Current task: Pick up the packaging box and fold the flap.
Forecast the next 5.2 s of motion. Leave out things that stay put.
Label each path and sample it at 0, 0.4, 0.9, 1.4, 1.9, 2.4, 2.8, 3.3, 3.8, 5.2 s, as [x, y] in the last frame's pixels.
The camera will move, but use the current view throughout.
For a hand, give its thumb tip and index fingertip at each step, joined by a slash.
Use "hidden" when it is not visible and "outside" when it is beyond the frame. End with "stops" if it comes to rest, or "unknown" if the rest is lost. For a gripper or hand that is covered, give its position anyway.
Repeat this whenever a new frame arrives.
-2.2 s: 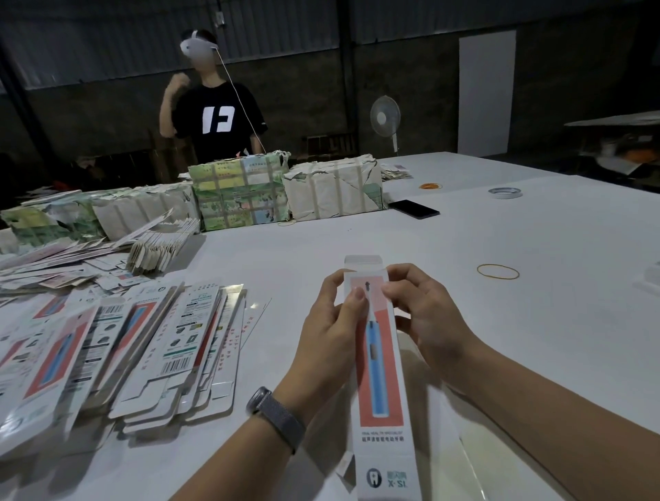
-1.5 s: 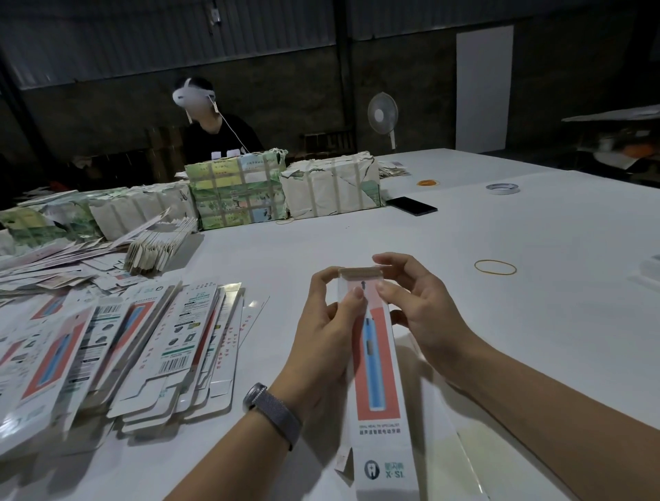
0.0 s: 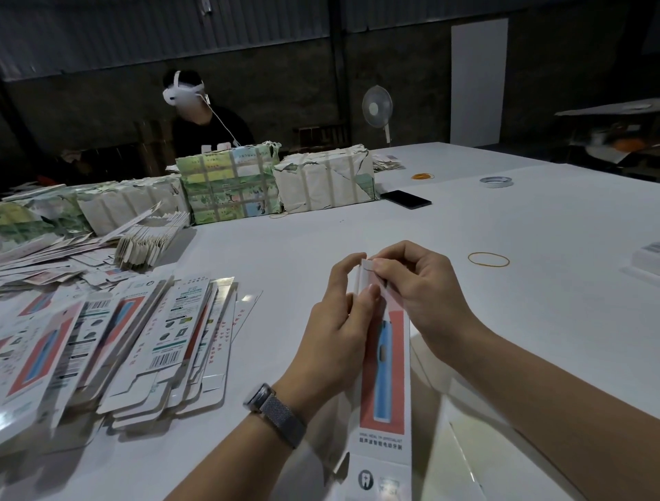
pink and white toothbrush box: [384, 374] [383, 374] [382, 375] [371, 370] [361, 346] [422, 282] outside outside hidden hidden
pink and white toothbrush box: [163, 339] [163, 339] [163, 339] [163, 339] [163, 339] [163, 339] [163, 339] [163, 339] [163, 339] [364, 301]
left hand: [375, 285]/[371, 256] [378, 285]/[371, 245] [376, 284]/[375, 257] [356, 275]/[356, 258] [336, 261]/[328, 244] [336, 262]/[317, 240] [375, 299]/[375, 272] [358, 313]/[375, 300] [292, 308]/[290, 284] [351, 269]/[349, 258]
right hand: [373, 259]/[370, 266] [378, 252]/[370, 258] [382, 252]/[368, 263] [371, 261]/[373, 261] [350, 276]/[367, 248] [412, 300]/[415, 250] outside [586, 244]/[575, 230] [346, 306]/[337, 299] [357, 271]/[352, 236]

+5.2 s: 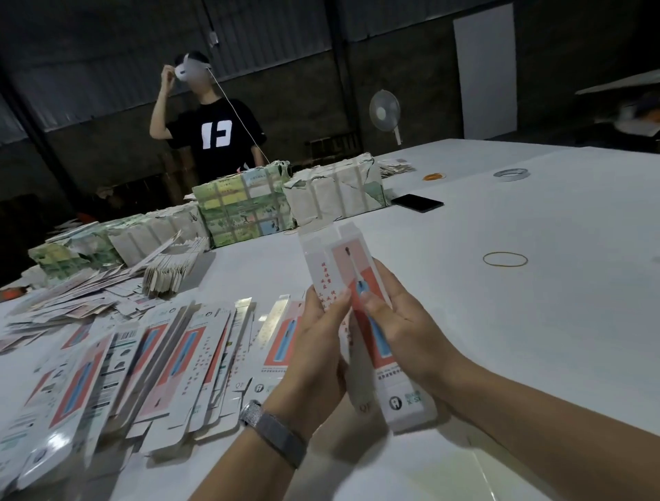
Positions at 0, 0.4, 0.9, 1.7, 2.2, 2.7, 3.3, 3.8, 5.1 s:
pink and white toothbrush box: [363, 320] [365, 330] [362, 338] [379, 338] [355, 360] [357, 373] [368, 386] [375, 391] [374, 402]
left hand: [355, 286]/[353, 274] [347, 291]/[349, 279] [343, 294]/[362, 305] [362, 297]/[366, 276] [330, 283]/[325, 263] [343, 286]/[343, 262] [353, 292]/[346, 269] [367, 295]/[365, 276] [378, 302]/[373, 265]
right hand: [360, 288]/[353, 252] [354, 304]/[354, 256] [370, 285]/[356, 263] [378, 285]/[373, 259] [357, 293]/[351, 261] [372, 280]/[357, 264] [379, 281]/[382, 268] [375, 270]/[374, 282] [384, 270]/[375, 281]

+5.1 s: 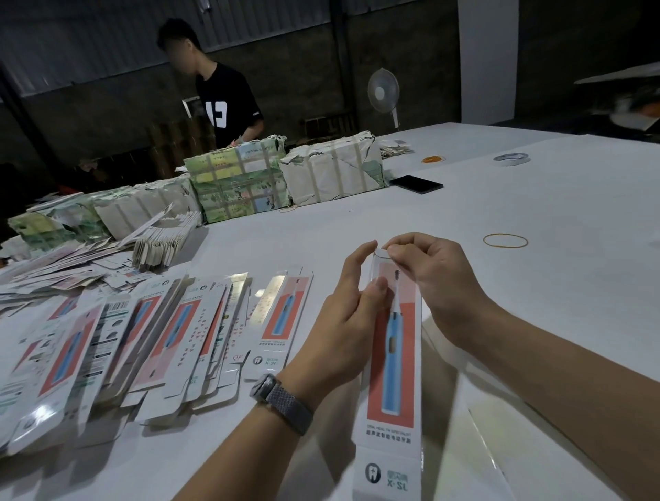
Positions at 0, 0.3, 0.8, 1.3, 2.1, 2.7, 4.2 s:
pink and white toothbrush box: [393, 367] [392, 369] [380, 358] [382, 358] [468, 238] outside hidden
pink and white toothbrush box: [278, 321] [278, 321] [278, 321] [278, 321] [278, 321] hidden [329, 250]
left hand: [385, 275]/[381, 238] [387, 274]/[384, 243] [362, 266]/[361, 246] [359, 262]/[357, 247] [326, 257]/[319, 241] [329, 281]/[328, 274] [307, 249]/[305, 207]
right hand: [389, 244]/[381, 255] [392, 243]/[385, 258] [377, 255]/[380, 243] [378, 248]/[383, 252] [465, 249]/[452, 201] outside [360, 270]/[356, 244]

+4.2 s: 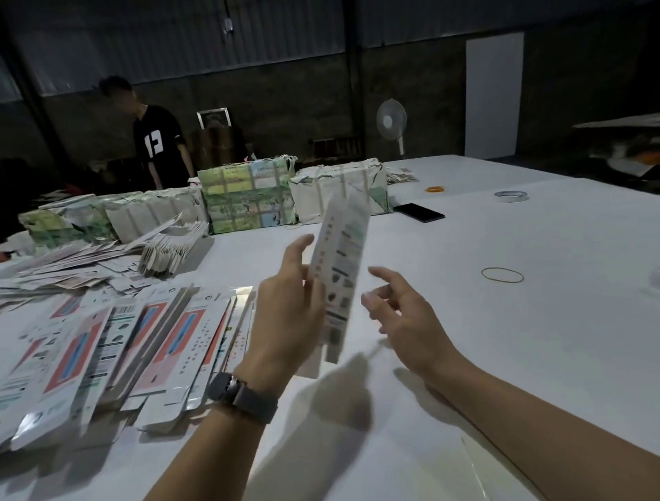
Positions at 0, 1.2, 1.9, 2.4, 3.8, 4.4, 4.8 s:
pink and white toothbrush box: [338, 274] [369, 327] [370, 330] [365, 334] [365, 370] [368, 377] [375, 385]
left hand: [316, 270]/[317, 231] [363, 291]/[359, 283] [359, 282]/[364, 277] [351, 284]/[362, 281] [352, 283]/[352, 271] [354, 284]/[354, 269] [366, 292]/[369, 275]
right hand: [364, 294]/[362, 269] [363, 291]/[360, 262] [375, 281]/[372, 256] [372, 285]/[372, 259] [377, 282]/[361, 275] [379, 282]/[385, 261] [381, 266]/[382, 283]

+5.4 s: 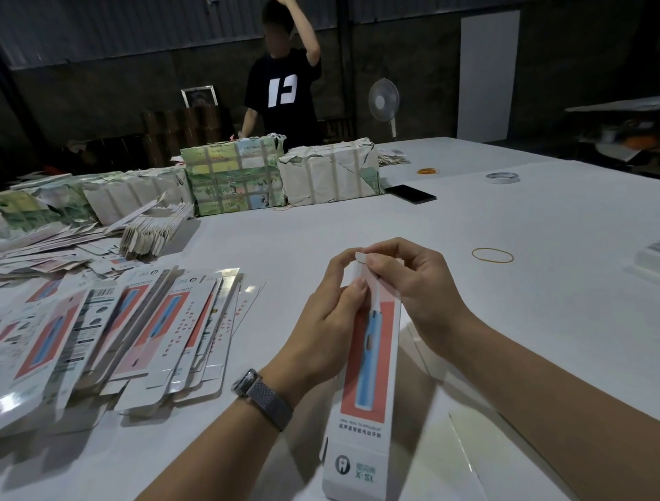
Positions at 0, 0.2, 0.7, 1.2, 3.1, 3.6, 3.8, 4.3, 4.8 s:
pink and white toothbrush box: [367, 370] [367, 371] [370, 372] [365, 366] [577, 227] outside outside outside hidden
left hand: [365, 275]/[370, 250] [368, 280]/[375, 253] [376, 285]/[374, 245] [359, 274]/[361, 248] [310, 261]/[307, 246] [342, 338]/[337, 306] unknown
right hand: [367, 254]/[357, 258] [371, 256]/[364, 260] [380, 249]/[375, 258] [383, 253]/[367, 248] [591, 243]/[588, 209] outside [540, 278]/[531, 260] [358, 306]/[352, 294] [352, 311]/[339, 304]

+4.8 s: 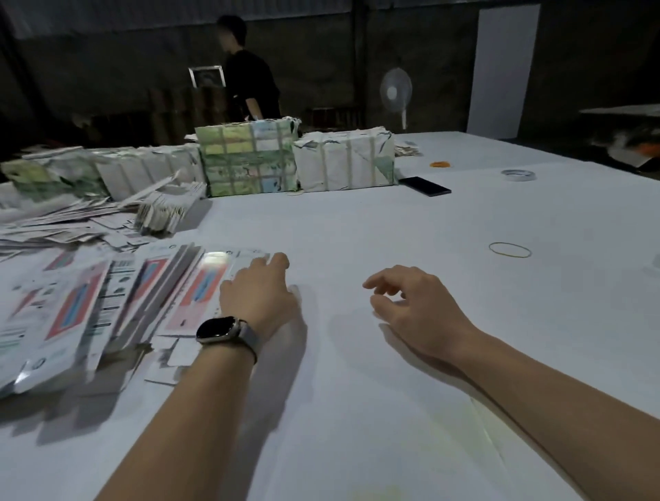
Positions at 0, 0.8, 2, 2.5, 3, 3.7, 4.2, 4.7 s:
pink and white toothbrush box: hidden [334, 225] [377, 314] [377, 309] [379, 306] [382, 310] [387, 326] [394, 335]
left hand: [286, 288]/[282, 265] [325, 250]/[348, 191] [356, 243]/[383, 253] [360, 235]/[364, 243] [359, 240]/[350, 204] [357, 237]/[352, 204] [374, 250]/[378, 222] [383, 257]/[374, 228]
right hand: [372, 296]/[360, 288] [374, 266]/[377, 241] [373, 267]/[357, 267] [376, 263]/[354, 269] [377, 264]/[354, 261] [376, 262]/[357, 248] [391, 247]/[381, 231] [396, 244]/[407, 217]

